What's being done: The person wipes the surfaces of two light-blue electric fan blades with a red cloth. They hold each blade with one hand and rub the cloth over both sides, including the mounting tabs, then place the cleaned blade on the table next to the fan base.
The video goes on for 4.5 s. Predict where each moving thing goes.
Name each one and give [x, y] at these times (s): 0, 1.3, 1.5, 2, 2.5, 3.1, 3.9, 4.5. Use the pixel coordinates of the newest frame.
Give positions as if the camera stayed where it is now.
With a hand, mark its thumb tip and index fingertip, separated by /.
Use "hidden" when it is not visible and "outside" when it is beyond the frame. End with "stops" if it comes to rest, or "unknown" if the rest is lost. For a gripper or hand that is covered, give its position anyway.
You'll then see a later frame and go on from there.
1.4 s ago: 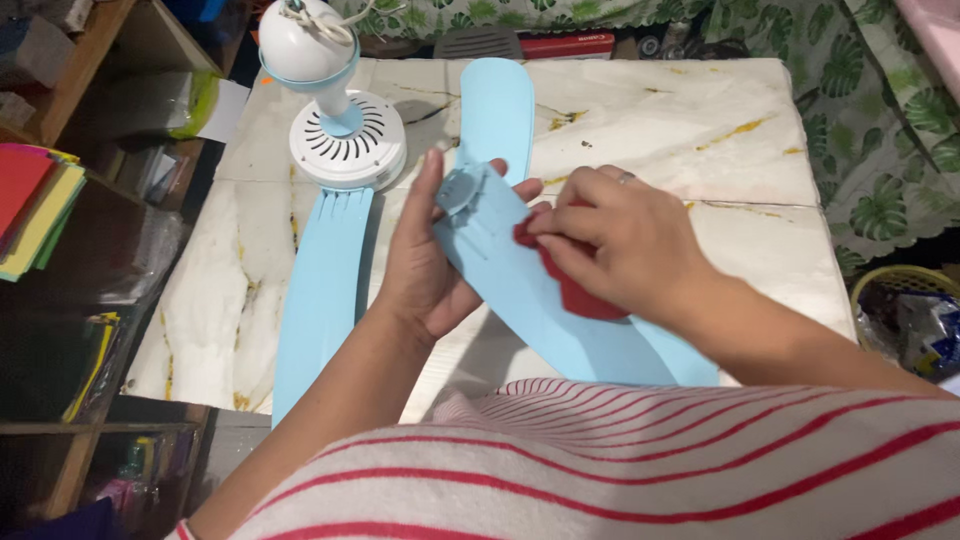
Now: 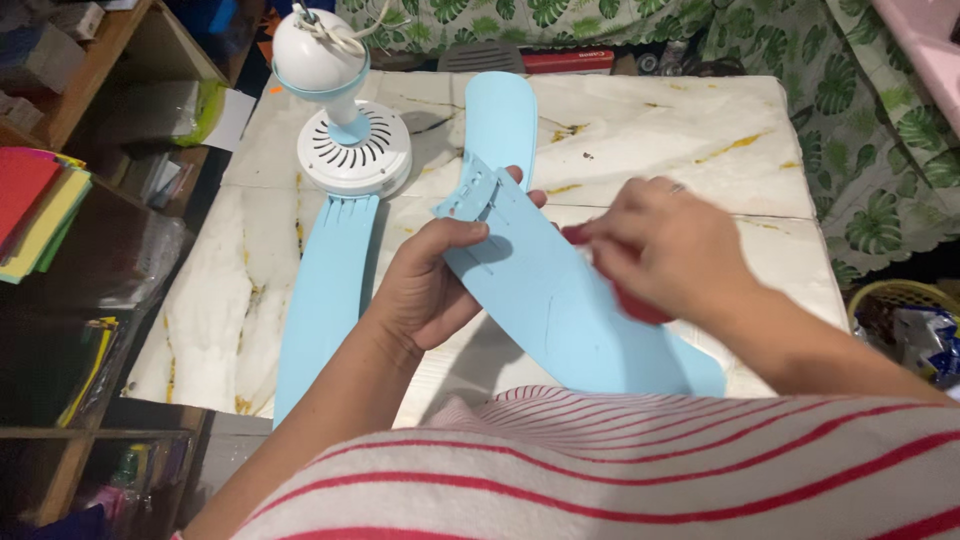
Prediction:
light-blue fan blade: [567, 307] [571, 310] [567, 308] [558, 310] [553, 304] [540, 293] [540, 212] [547, 254]
red cloth: [627, 293] [567, 235] [592, 272] [622, 295] [632, 318] [637, 315] [639, 244] [576, 250]
left hand: [482, 225]/[523, 174] [501, 237]/[511, 216] [495, 239]/[514, 214] [502, 232]/[505, 213] [487, 233]/[487, 220] [476, 192]/[473, 184] [523, 228]/[516, 213] [553, 323]/[560, 240]
right hand: [593, 241]/[584, 230] [543, 194]/[549, 180] [572, 247]/[576, 230] [583, 262]/[588, 259] [598, 294]/[602, 285] [605, 272]/[593, 274] [606, 189]/[619, 173] [567, 208]/[569, 209]

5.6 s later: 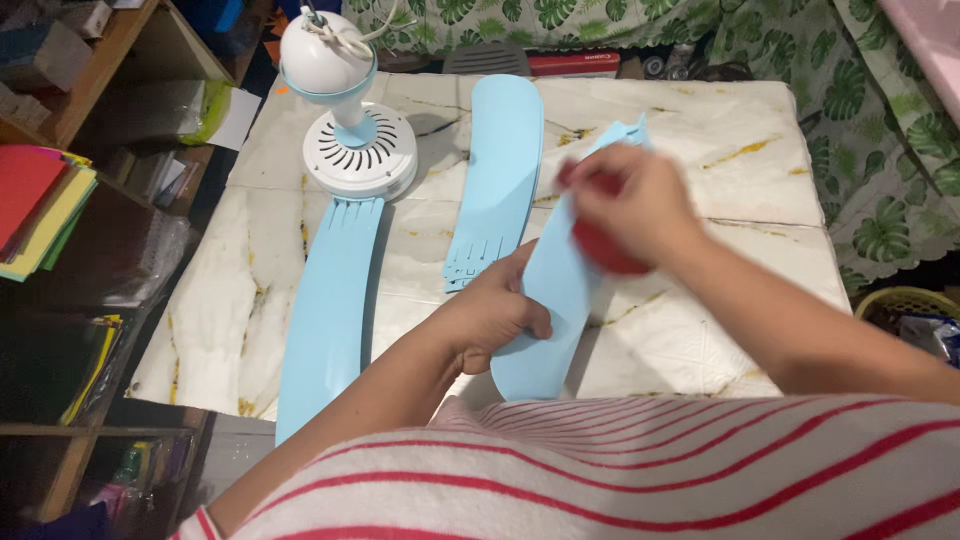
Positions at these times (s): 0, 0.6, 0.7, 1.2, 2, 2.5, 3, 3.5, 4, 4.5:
light-blue fan blade: [566, 258] [552, 273] [567, 247] [545, 213] [543, 206] [552, 203] [521, 185] [578, 218] [564, 235] [577, 243]
red cloth: [597, 233] [571, 255] [558, 270] [596, 210] [595, 214] [627, 174] [569, 280] [672, 105] [596, 190] [620, 176]
left hand: [546, 330]/[569, 248] [545, 329]/[560, 244] [544, 325]/[551, 244] [528, 297]/[543, 206] [526, 292]/[544, 202] [528, 269]/[539, 200] [484, 207]/[508, 200] [522, 250]/[558, 237] [526, 236]/[561, 249] [530, 252]/[566, 270]
right hand: [572, 194]/[569, 185] [551, 226]/[548, 220] [535, 244]/[541, 236] [576, 170]/[583, 159] [572, 180]/[581, 174] [608, 132]/[616, 122] [554, 268]/[556, 256] [674, 60]/[684, 75] [586, 172]/[594, 177] [624, 147]/[632, 155]

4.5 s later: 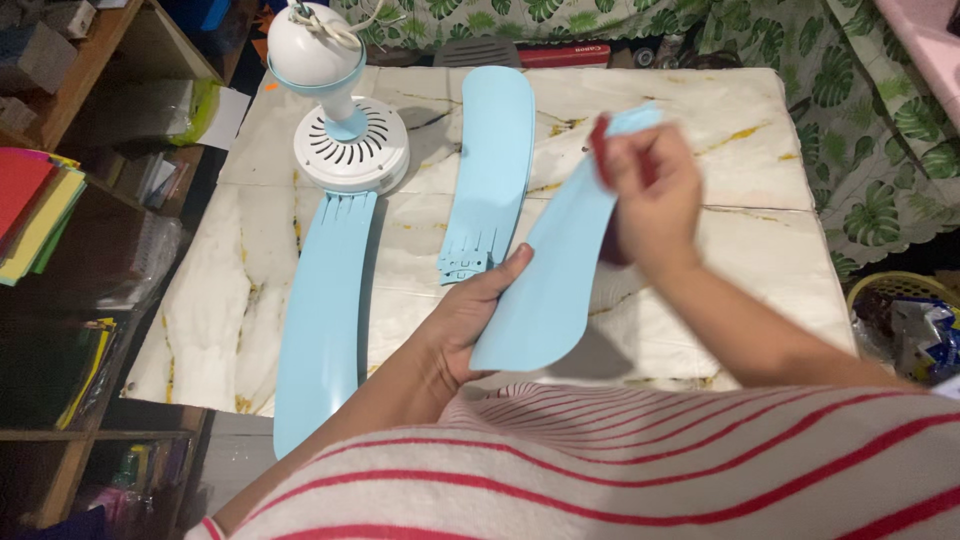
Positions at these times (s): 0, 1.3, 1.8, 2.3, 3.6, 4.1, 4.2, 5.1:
light-blue fan blade: [570, 240] [495, 135] [500, 117] [505, 111] [532, 137] [502, 111] [511, 118] [545, 163]
red cloth: [612, 172] [607, 326] [665, 244] [563, 264] [592, 170] [561, 274] [560, 282] [487, 222]
left hand: [523, 250]/[560, 267] [453, 106]/[514, 97] [484, 137]/[478, 123] [488, 170]/[425, 98] [504, 179]/[465, 77] [478, 118]/[477, 94] [482, 103]/[527, 120] [483, 157]/[518, 165]
right hand: [615, 143]/[623, 152] [573, 240]/[538, 243] [660, 165]/[623, 168] [563, 237]/[553, 235] [597, 130]/[580, 154] [557, 234]/[542, 249] [559, 239]/[527, 248] [494, 257]/[502, 230]

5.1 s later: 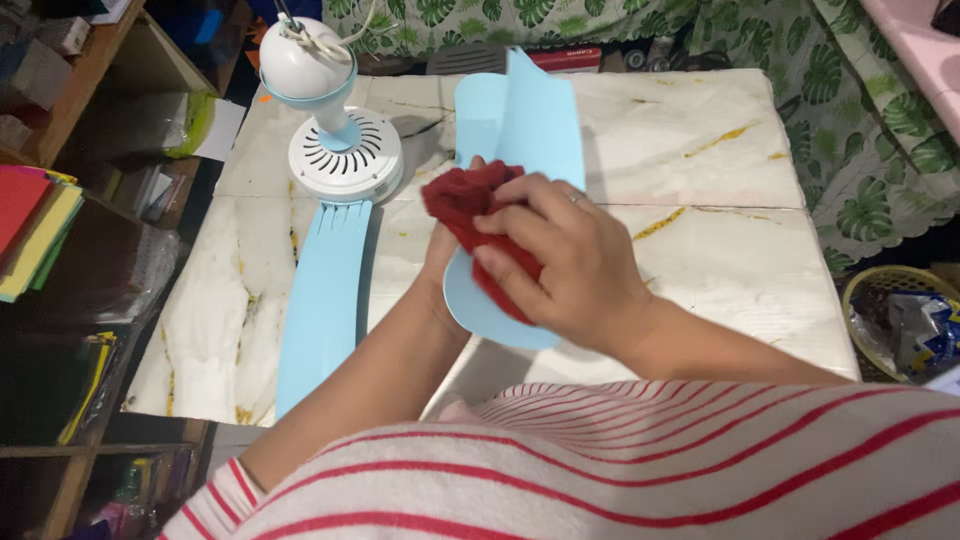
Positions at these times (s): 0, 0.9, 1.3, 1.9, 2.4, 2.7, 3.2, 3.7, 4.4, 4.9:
light-blue fan blade: [537, 165] [505, 235] [532, 250] [526, 288] [525, 291] [533, 280] [527, 276] [521, 283] stops
red cloth: [480, 225] [523, 201] [558, 159] [568, 227] [539, 250] [580, 213] [635, 199] [608, 206] [606, 228] [605, 231]
left hand: [475, 161]/[510, 168] [484, 163]/[541, 167] [512, 206]/[567, 209] [520, 287]/[544, 265] [511, 301]/[542, 274] [515, 310]/[543, 242] [503, 327]/[533, 253] [499, 334]/[527, 254] stops
right hand: [488, 259]/[495, 233] [512, 201]/[528, 198] [540, 139]/[537, 133] [554, 183]/[558, 190] [535, 224]/[525, 223] [577, 186]/[565, 183] [637, 153]/[633, 164] [599, 169]/[598, 168] [594, 195]/[592, 194] [590, 197]/[589, 192]

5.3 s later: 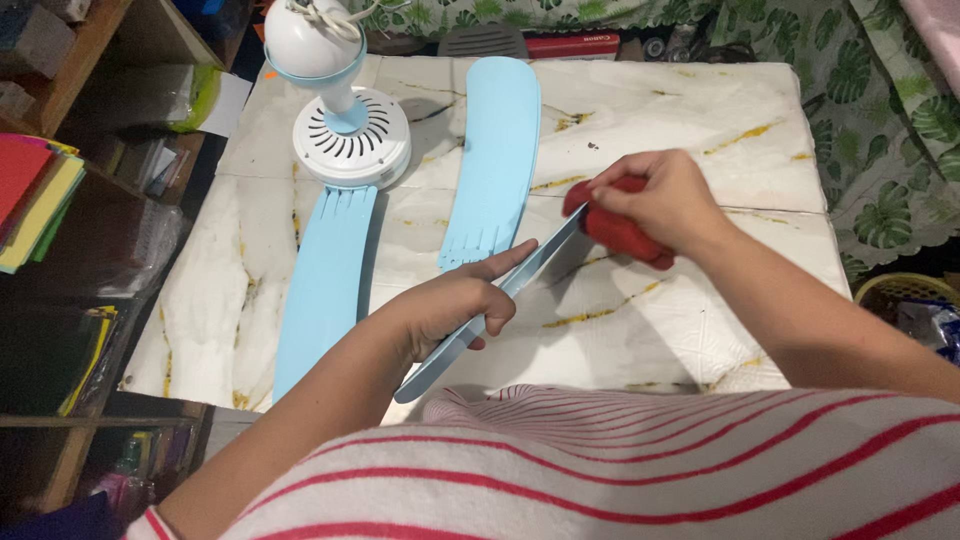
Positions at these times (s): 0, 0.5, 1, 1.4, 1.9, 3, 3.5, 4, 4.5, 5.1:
light-blue fan blade: [521, 274] [520, 281] [559, 197] [554, 194] [552, 238] [553, 266] [561, 263] [563, 270] [561, 264] [560, 262]
red cloth: [615, 225] [607, 230] [613, 245] [631, 246] [631, 202] [591, 225] [602, 220] [611, 219] stops
left hand: [497, 328]/[538, 250] [495, 332]/[536, 251] [561, 311]/[530, 180] [438, 197]/[493, 203] [498, 301]/[538, 226] [548, 325]/[578, 215] [546, 321]/[584, 219] [541, 330]/[564, 227] [544, 328]/[577, 217] [541, 326]/[574, 216]
right hand: [604, 188]/[602, 186] [595, 197]/[596, 194] [605, 174]/[587, 180] [641, 166]/[612, 178] [637, 138]/[623, 147] [566, 205]/[564, 187] [575, 192]/[576, 186] [569, 210]/[576, 198] stops

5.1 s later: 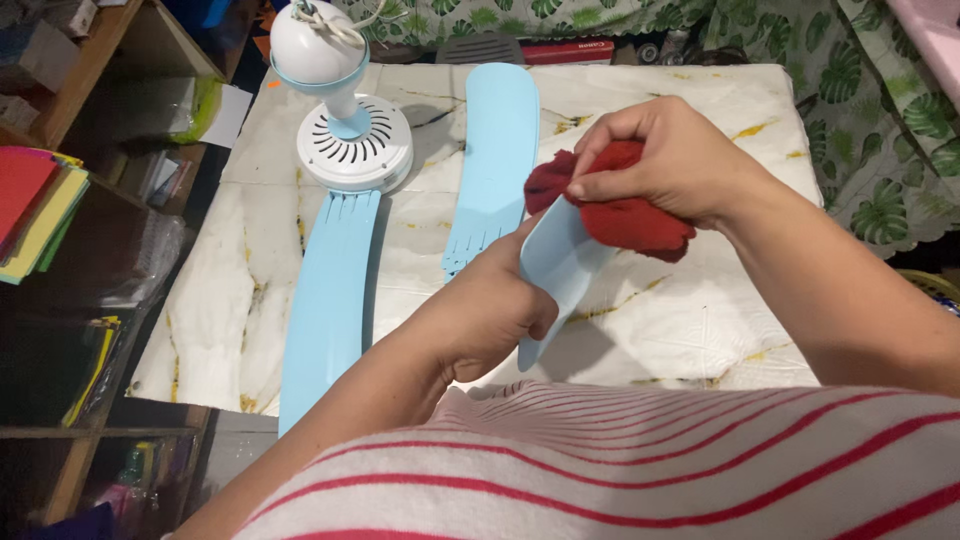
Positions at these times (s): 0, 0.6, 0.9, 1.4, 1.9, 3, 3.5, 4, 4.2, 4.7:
light-blue fan blade: [562, 258] [571, 241] [542, 262] [531, 271] [546, 264] [543, 267] [541, 265] [568, 250] [576, 245] [529, 233]
red cloth: [615, 210] [628, 189] [587, 237] [572, 258] [588, 234] [597, 248] [592, 242] [641, 198] [663, 194] [556, 273]
left hand: [544, 321]/[576, 214] [591, 302]/[594, 233] [573, 309]/[587, 249] [570, 322]/[585, 295] [566, 304]/[584, 245] [565, 306]/[587, 274] [562, 305]/[584, 270] [540, 328]/[556, 265] [540, 333]/[558, 269] [510, 293]/[527, 239]
right hand: [570, 200]/[576, 189] [597, 159]/[608, 151] [562, 213]/[564, 197] [540, 247]/[539, 227] [559, 210]/[543, 169] [563, 224]/[563, 207] [551, 221]/[554, 202] [612, 170]/[622, 164] [639, 164]/[652, 159] [539, 247]/[549, 231]

